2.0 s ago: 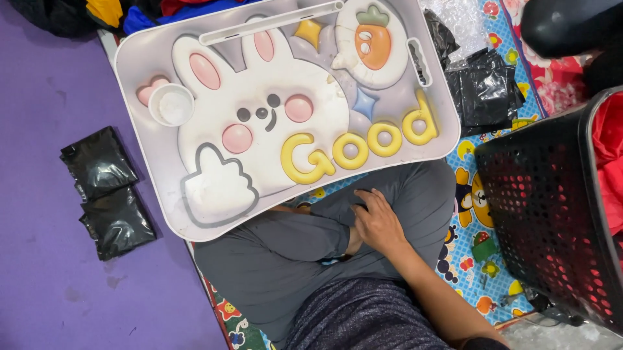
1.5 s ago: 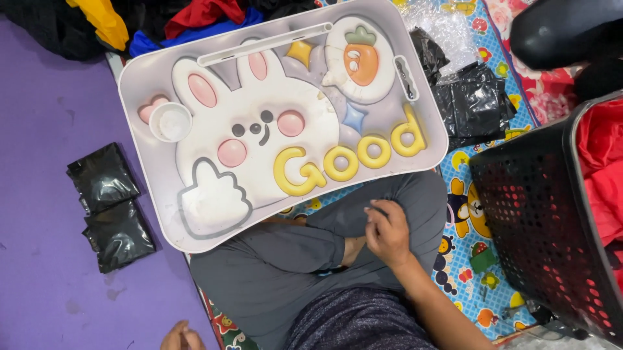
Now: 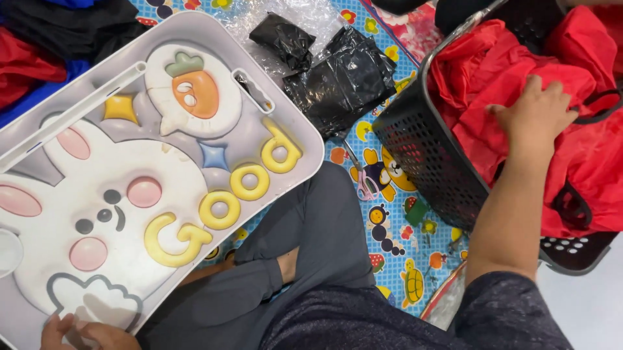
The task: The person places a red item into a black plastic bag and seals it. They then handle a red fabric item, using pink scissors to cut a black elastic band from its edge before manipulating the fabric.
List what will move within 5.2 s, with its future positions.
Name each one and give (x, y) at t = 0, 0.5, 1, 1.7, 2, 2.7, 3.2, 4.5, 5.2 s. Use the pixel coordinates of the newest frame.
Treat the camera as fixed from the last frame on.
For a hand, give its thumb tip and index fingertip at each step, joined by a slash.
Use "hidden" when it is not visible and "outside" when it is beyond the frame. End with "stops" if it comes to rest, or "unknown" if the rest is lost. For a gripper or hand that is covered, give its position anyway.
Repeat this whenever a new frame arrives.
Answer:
white bunny-print lap table: (130, 192) (130, 192) (130, 192) (149, 187) (153, 188) (149, 198) (121, 223) stops
red fabric cover with black elastic trim: (526, 107) (450, 129) (223, 194) (67, 295) (75, 290) (72, 286) (89, 282) (143, 212) (81, 254)

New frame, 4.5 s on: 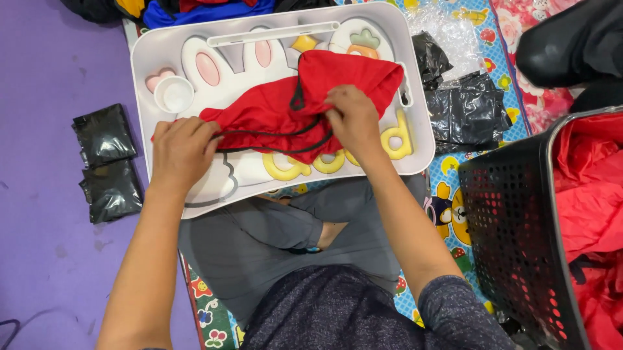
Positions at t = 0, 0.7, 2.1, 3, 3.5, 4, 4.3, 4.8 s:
red fabric cover with black elastic trim: (287, 112) (242, 114) (238, 127) (233, 121) (252, 125) (245, 130) (231, 129) (232, 132)
left hand: (220, 135)/(212, 124) (165, 140)/(165, 124) (335, 147)/(337, 163) (285, 147)/(277, 128) (249, 143)/(248, 146) (257, 165)/(252, 163) (316, 184)/(283, 145) (307, 161)/(281, 147)
right hand: (329, 112)/(328, 97) (374, 101)/(391, 82) (342, 158)/(352, 151) (350, 152)/(354, 149) (379, 152)/(378, 151) (364, 165)/(362, 176) (346, 170)/(344, 186) (331, 176)/(336, 170)

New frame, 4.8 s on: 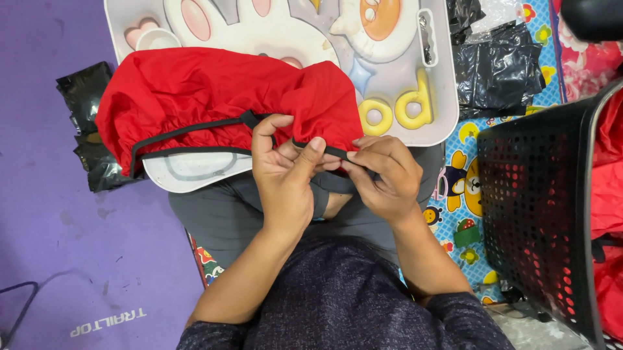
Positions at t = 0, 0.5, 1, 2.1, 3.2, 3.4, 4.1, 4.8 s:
red fabric cover with black elastic trim: (229, 102) (230, 100) (233, 102) (240, 107) (266, 101) (265, 98) (245, 97) (239, 103)
left hand: (317, 139)/(288, 119) (328, 148)/(299, 127) (329, 165)/(312, 140) (337, 171)/(320, 124) (265, 78)/(266, 89) (283, 84)/(288, 82) (323, 170)/(323, 140) (317, 177)/(329, 155)
right hand: (345, 156)/(351, 150) (356, 147)/(354, 147) (349, 121)/(348, 102) (346, 179)/(369, 148) (460, 116)/(452, 113) (444, 122)/(444, 115) (346, 113)/(343, 83) (299, 90)/(287, 66)

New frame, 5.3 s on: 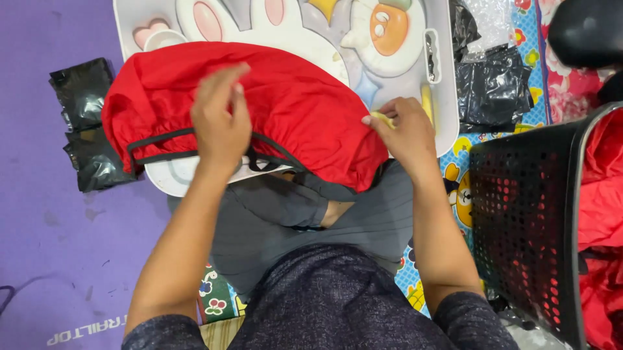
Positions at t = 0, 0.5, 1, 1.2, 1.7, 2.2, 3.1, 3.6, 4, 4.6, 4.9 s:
red fabric cover with black elastic trim: (248, 105) (255, 86) (246, 83) (250, 81) (253, 87) (258, 90) (264, 99) (261, 96) (260, 95) (258, 96) (255, 96)
green scouring pad: (473, 246) (473, 246) (473, 246) (473, 246) (473, 246) (473, 246) (473, 246) (473, 246) (473, 246) (444, 237) (445, 235)
left hand: (240, 91)/(245, 67) (190, 19)/(183, 19) (255, 117)/(245, 76) (269, 123)/(272, 114) (312, 133)/(312, 138) (317, 143)/(310, 131) (298, 149)/(304, 159) (307, 143)/(313, 152) (308, 136)/(317, 152) (308, 143)/(302, 123) (314, 148)/(306, 127)
right hand: (370, 119)/(383, 115) (386, 103)/(388, 94) (414, 86)/(421, 88) (359, 146)/(379, 128) (384, 145)/(383, 155) (362, 176)/(344, 181) (411, 150)/(410, 176) (369, 142)/(363, 150) (393, 147)/(373, 162) (426, 237)/(436, 233) (440, 237)/(447, 236)

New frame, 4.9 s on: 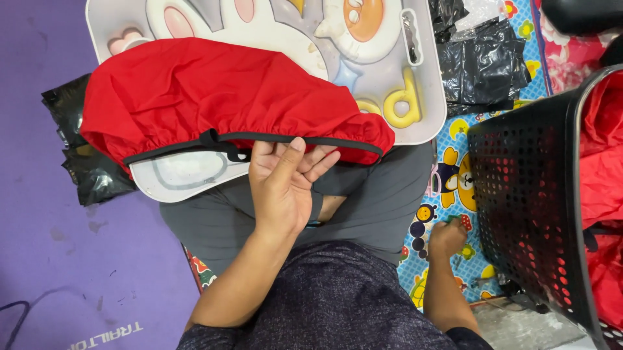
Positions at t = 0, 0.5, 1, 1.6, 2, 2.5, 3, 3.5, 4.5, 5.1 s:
red fabric cover with black elastic trim: (231, 97) (223, 98) (224, 99) (212, 103) (226, 108) (226, 101) (227, 98) (228, 96) (225, 95) (235, 105)
green scouring pad: (452, 221) (436, 152) (402, 140) (329, 122) (286, 34) (305, 82) (475, 155) (465, 161) (435, 179) (435, 179)
left hand: (297, 145)/(288, 124) (294, 140)/(288, 140) (316, 157)/(304, 140) (278, 143)/(250, 115) (290, 151)/(249, 115) (287, 135)/(245, 103) (256, 137)/(257, 126) (267, 141)/(272, 148) (253, 142)/(247, 124) (293, 149)/(285, 138)
right hand: (447, 223)/(453, 221) (443, 155)/(452, 149) (391, 139)/(390, 139) (340, 124)/(327, 113) (313, 57)/(286, 35) (334, 87)/(318, 75) (477, 161)/(480, 150) (418, 155)/(419, 147) (337, 149)/(340, 142) (347, 135)/(342, 151)

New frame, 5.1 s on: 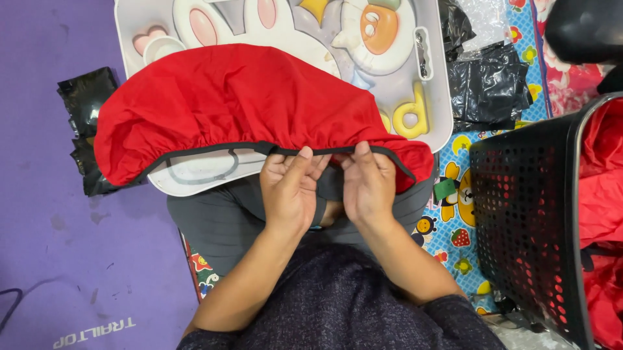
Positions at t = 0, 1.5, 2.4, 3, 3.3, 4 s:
green scouring pad: (445, 190) (454, 191) (377, 124) (457, 164) (441, 161) (441, 161)
left hand: (305, 151)/(297, 141) (298, 147)/(299, 139) (300, 144)/(298, 143) (303, 140)/(309, 153) (309, 144)/(317, 153) (281, 154)/(304, 153)
right hand: (360, 141)/(354, 156) (452, 192)/(452, 197) (369, 132)/(354, 129) (464, 177)/(471, 155) (369, 174)/(355, 173) (384, 147)/(388, 161)

